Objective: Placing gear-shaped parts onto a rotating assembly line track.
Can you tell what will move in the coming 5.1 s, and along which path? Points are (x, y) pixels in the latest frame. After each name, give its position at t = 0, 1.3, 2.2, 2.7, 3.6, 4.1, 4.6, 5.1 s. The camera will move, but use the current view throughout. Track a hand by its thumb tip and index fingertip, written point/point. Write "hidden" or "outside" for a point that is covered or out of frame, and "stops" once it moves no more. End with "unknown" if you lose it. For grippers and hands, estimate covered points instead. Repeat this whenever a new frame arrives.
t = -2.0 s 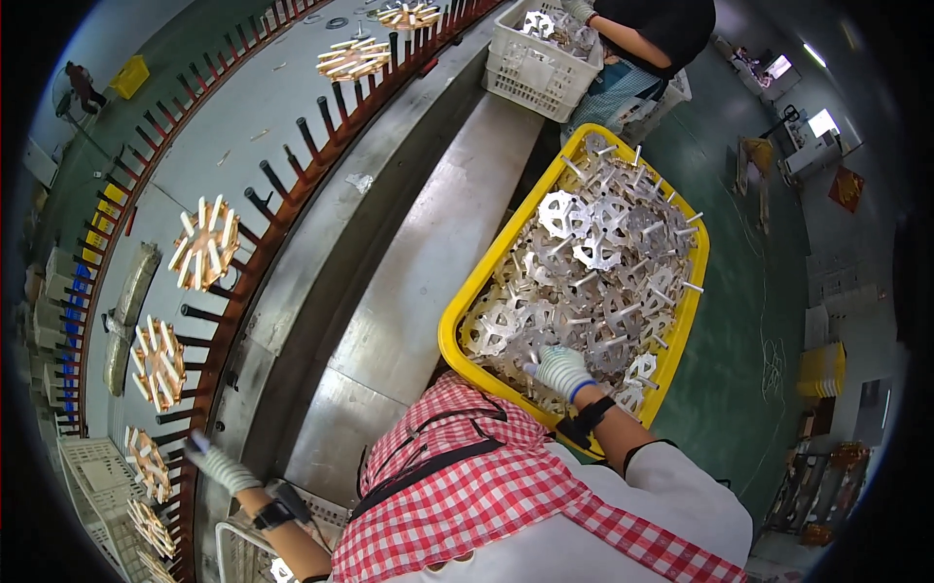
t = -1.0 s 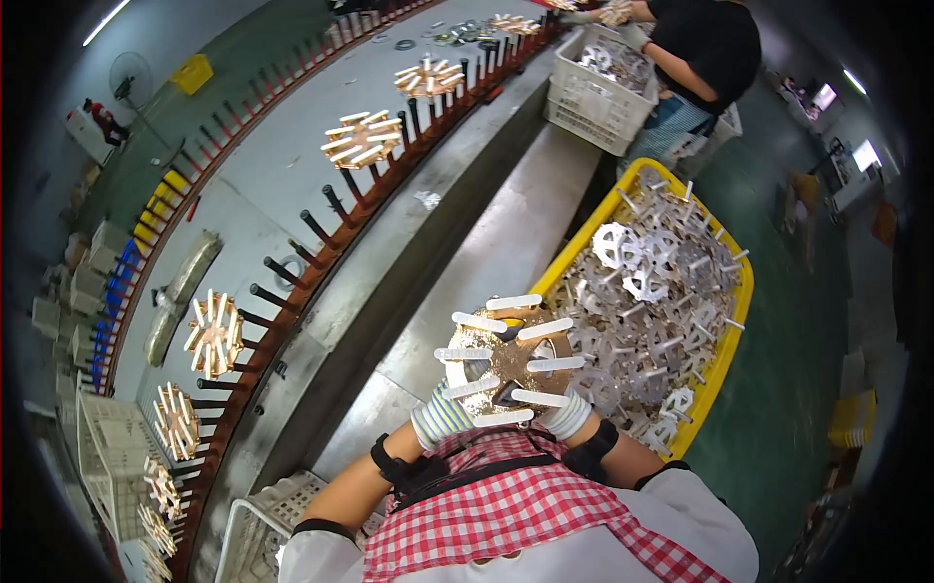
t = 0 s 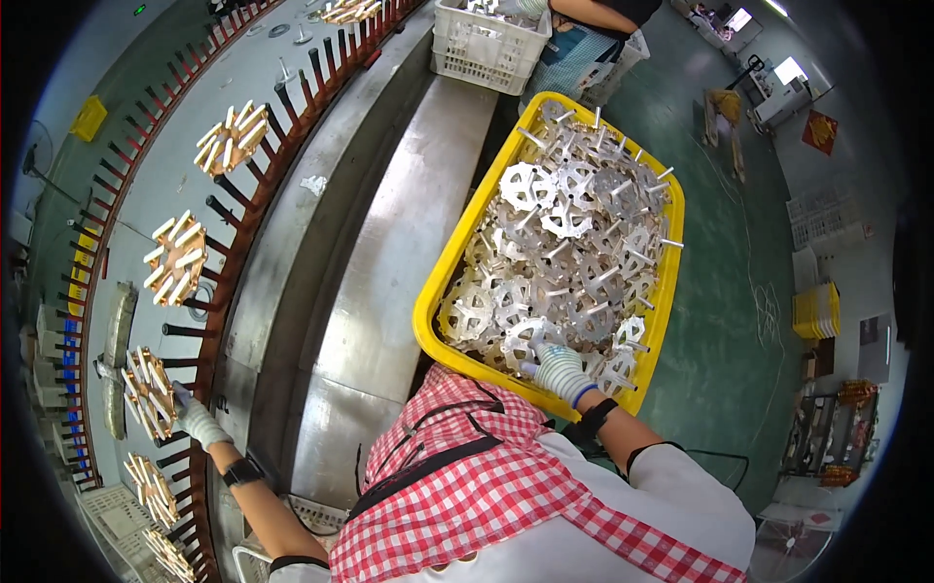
copper gear-shaped part with white sticks: (150, 391) (154, 575) (154, 575) (154, 575) hidden hidden hidden hidden
copper gear-shaped part with white sticks: (531, 344) (164, 225) (160, 289) (156, 529) (156, 529) (156, 529) (156, 529) hidden
copper gear-shaped part with white sticks: hidden hidden hidden (506, 302) (383, 368) (349, 366) (135, 332) (132, 396)
left hand: (180, 382)/(170, 389) (217, 241)/(204, 213) (191, 295)/(187, 294) (243, 359)/(229, 350) (394, 377)/(383, 337) (356, 361)/(330, 324) (176, 316)/(172, 311) (156, 384)/(165, 392)
right hand: (531, 357)/(538, 347) (494, 306)/(474, 309) (467, 315)/(473, 296) (535, 292)/(535, 283) (448, 299)/(434, 283) (428, 321)/(418, 292) (509, 301)/(510, 289) (589, 305)/(601, 301)

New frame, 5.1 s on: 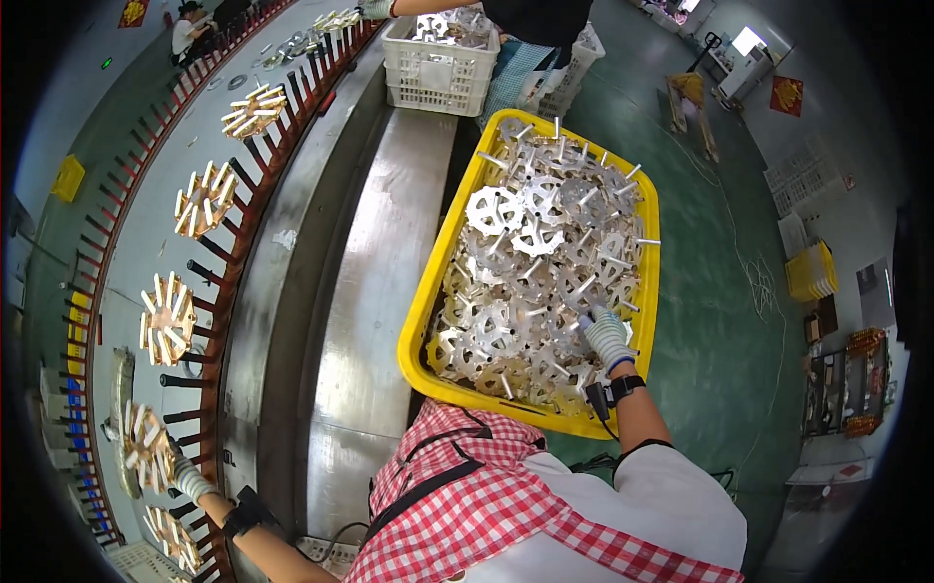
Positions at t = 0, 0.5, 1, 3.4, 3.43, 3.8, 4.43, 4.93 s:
copper gear-shaped part with white sticks: (146, 447) (166, 500) (180, 542) hidden hidden hidden hidden hidden
copper gear-shaped part with white sticks: (587, 291) (519, 308) (404, 351) (151, 380) (153, 387) (188, 576) stops
copper gear-shaped part with white sticks: hidden hidden hidden (394, 408) (391, 407) (340, 467) outside (310, 538)
left hand: (168, 436)/(179, 443) (193, 503)/(199, 510) (215, 499)/(206, 504) (188, 381)/(190, 387) (187, 388)/(189, 393) (225, 412)/(214, 413) (365, 430)/(356, 403) (407, 447)/(397, 399)
right hand: (583, 321)/(595, 315) (519, 341)/(513, 312) (438, 348)/(409, 343) (444, 398)/(428, 368) (441, 404)/(425, 373) (441, 336)/(386, 335) (435, 396)/(413, 399) (418, 436)/(388, 409)

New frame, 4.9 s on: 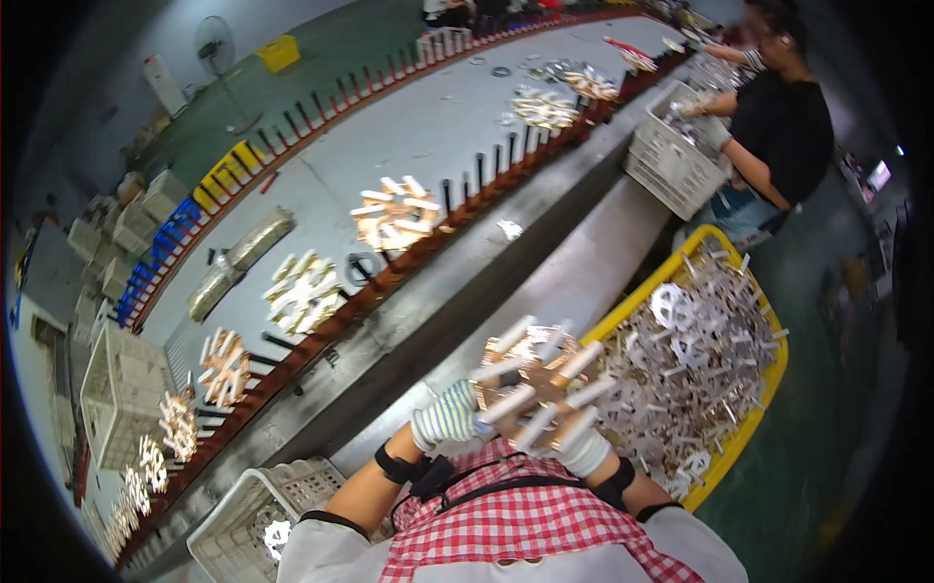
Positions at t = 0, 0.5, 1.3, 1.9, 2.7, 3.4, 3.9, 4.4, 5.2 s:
copper gear-shaped part with white sticks: (540, 386) (423, 205) (384, 234) (214, 406) (214, 406) (214, 406) (214, 406) (214, 406) hidden
copper gear-shaped part with white sticks: hidden hidden hidden hidden (704, 391) (631, 337) (502, 387) (401, 301) (222, 294)
left hand: (501, 420)/(522, 378) (420, 250)/(414, 233) (368, 273)/(350, 263) (366, 359)/(364, 345) (411, 344)/(415, 333) (490, 373)/(496, 339) (505, 419)/(513, 374) (386, 310)/(395, 285) (243, 303)/(239, 284)
right hand: (511, 419)/(509, 382) (577, 364)/(562, 367) (674, 405)/(667, 402) (708, 377)/(722, 381) (714, 401)/(715, 408) (662, 361)/(647, 360) (533, 350)/(525, 330) (575, 333)/(565, 313) (698, 316)/(711, 318)

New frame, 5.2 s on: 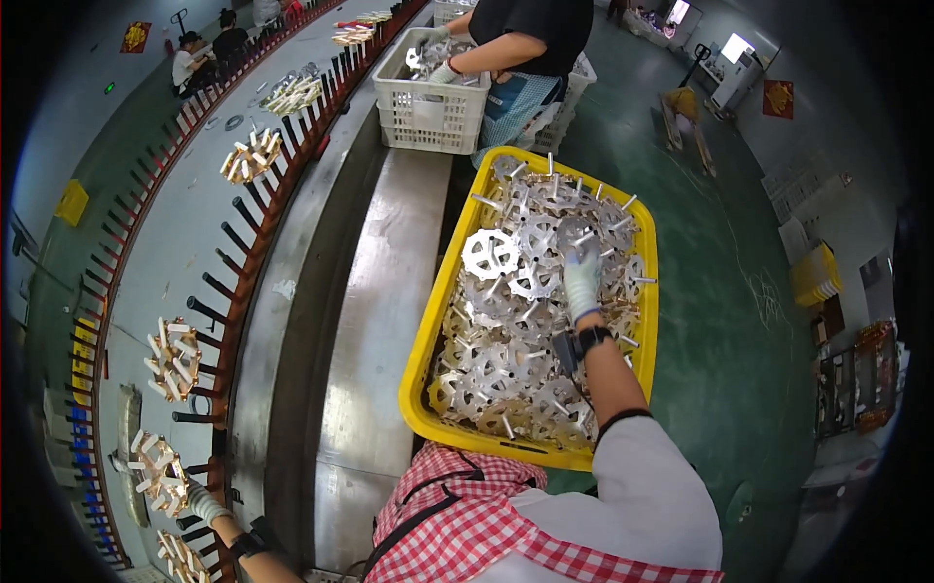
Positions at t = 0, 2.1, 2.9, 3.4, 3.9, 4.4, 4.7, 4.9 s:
copper gear-shaped part with white sticks: (159, 472) outside hidden hidden hidden hidden hidden hidden
copper gear-shaped part with white sticks: (578, 238) (206, 498) (184, 541) hidden hidden hidden hidden hidden
copper gear-shaped part with white sticks: hidden hidden (509, 256) (522, 231) (323, 481) (214, 505) (235, 534) outside
left hand: (176, 472)/(163, 458) (292, 462)/(270, 447) (212, 523)/(209, 535) (261, 490)/(261, 477) (426, 450)/(402, 394) (285, 463)/(287, 427) (357, 496)/(330, 440) (368, 505)/(335, 457)
right hand: (569, 251)/(585, 243) (459, 366)/(450, 331) (524, 252)/(536, 235) (547, 233)/(551, 231) (423, 434)/(413, 378) (512, 283)/(512, 268) (351, 413)/(328, 379) (326, 452)/(299, 421)

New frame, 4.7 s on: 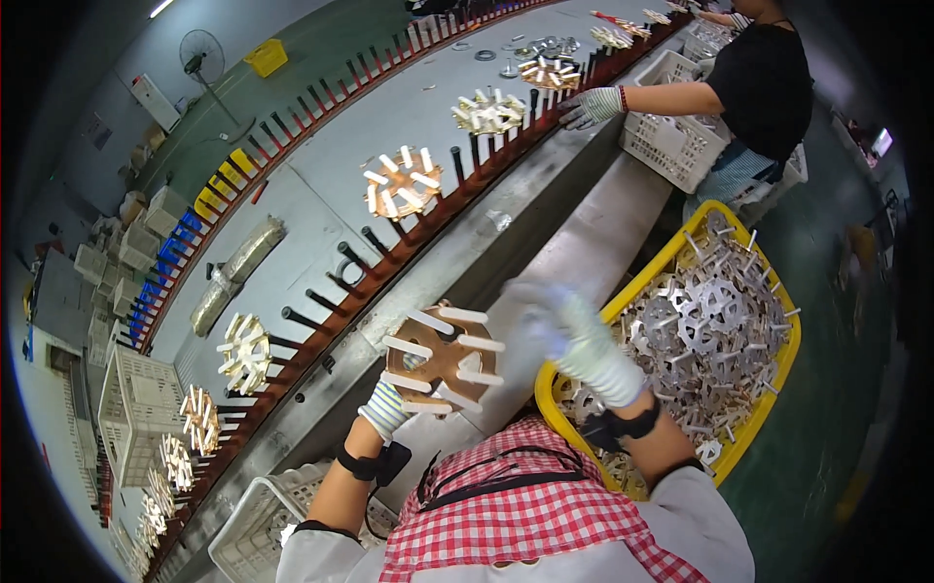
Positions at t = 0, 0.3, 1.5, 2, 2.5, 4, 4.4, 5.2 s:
copper gear-shaped part with white sticks: (442, 359) (411, 413) (237, 356) (205, 409) (205, 409) hidden hidden hidden
copper gear-shaped part with white sticks: hidden hidden (687, 317) (596, 332) (536, 353) (299, 232) (255, 290) (219, 400)
copper gear-shaped part with white sticks: hidden hidden hidden hidden hidden (681, 296) (709, 297) (559, 328)
copper gear-shaped part with white sticks: hidden hidden hidden hidden hidden (472, 103) (472, 103) (407, 179)
left hand: (451, 410)/(454, 349) (456, 423)/(452, 366) (256, 377)/(240, 379) (498, 381)/(500, 348) (500, 362)/(508, 330) (301, 260)/(291, 238) (309, 298)/(295, 283) (415, 209)/(410, 181)
right hand: (530, 325)/(520, 288) (468, 352)/(458, 314) (683, 317)/(684, 315) (566, 365)/(570, 342) (546, 374)/(526, 357) (688, 292)/(695, 291) (736, 313)/(734, 311) (562, 343)/(562, 300)

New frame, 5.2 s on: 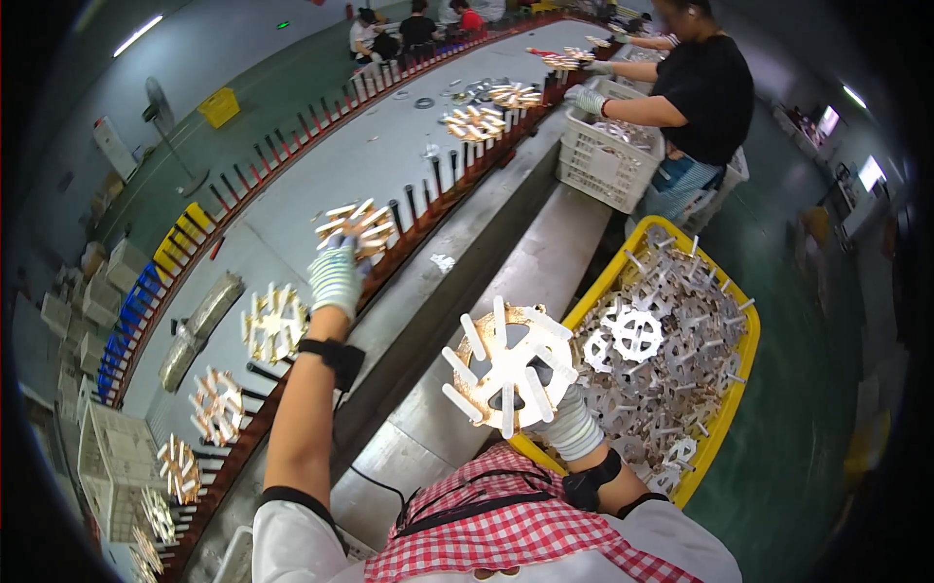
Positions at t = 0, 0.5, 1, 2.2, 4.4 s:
copper gear-shaped part with white sticks: (508, 364) (500, 375) (454, 378) (231, 339) (166, 490)
copper gear-shaped part with white sticks: (355, 233) (310, 279) (300, 315) (300, 315) hidden
copper gear-shaped part with white sticks: hidden hidden hidden (616, 394) (294, 261)
left hand: (363, 264)/(355, 237) (327, 317)/(315, 295) (461, 394)/(462, 352) (250, 345)/(251, 336) (309, 291)/(304, 281)
right hand: (512, 379)/(508, 337) (480, 410)/(486, 356) (513, 396)/(484, 387) (610, 396)/(615, 396) (612, 416)/(613, 411)

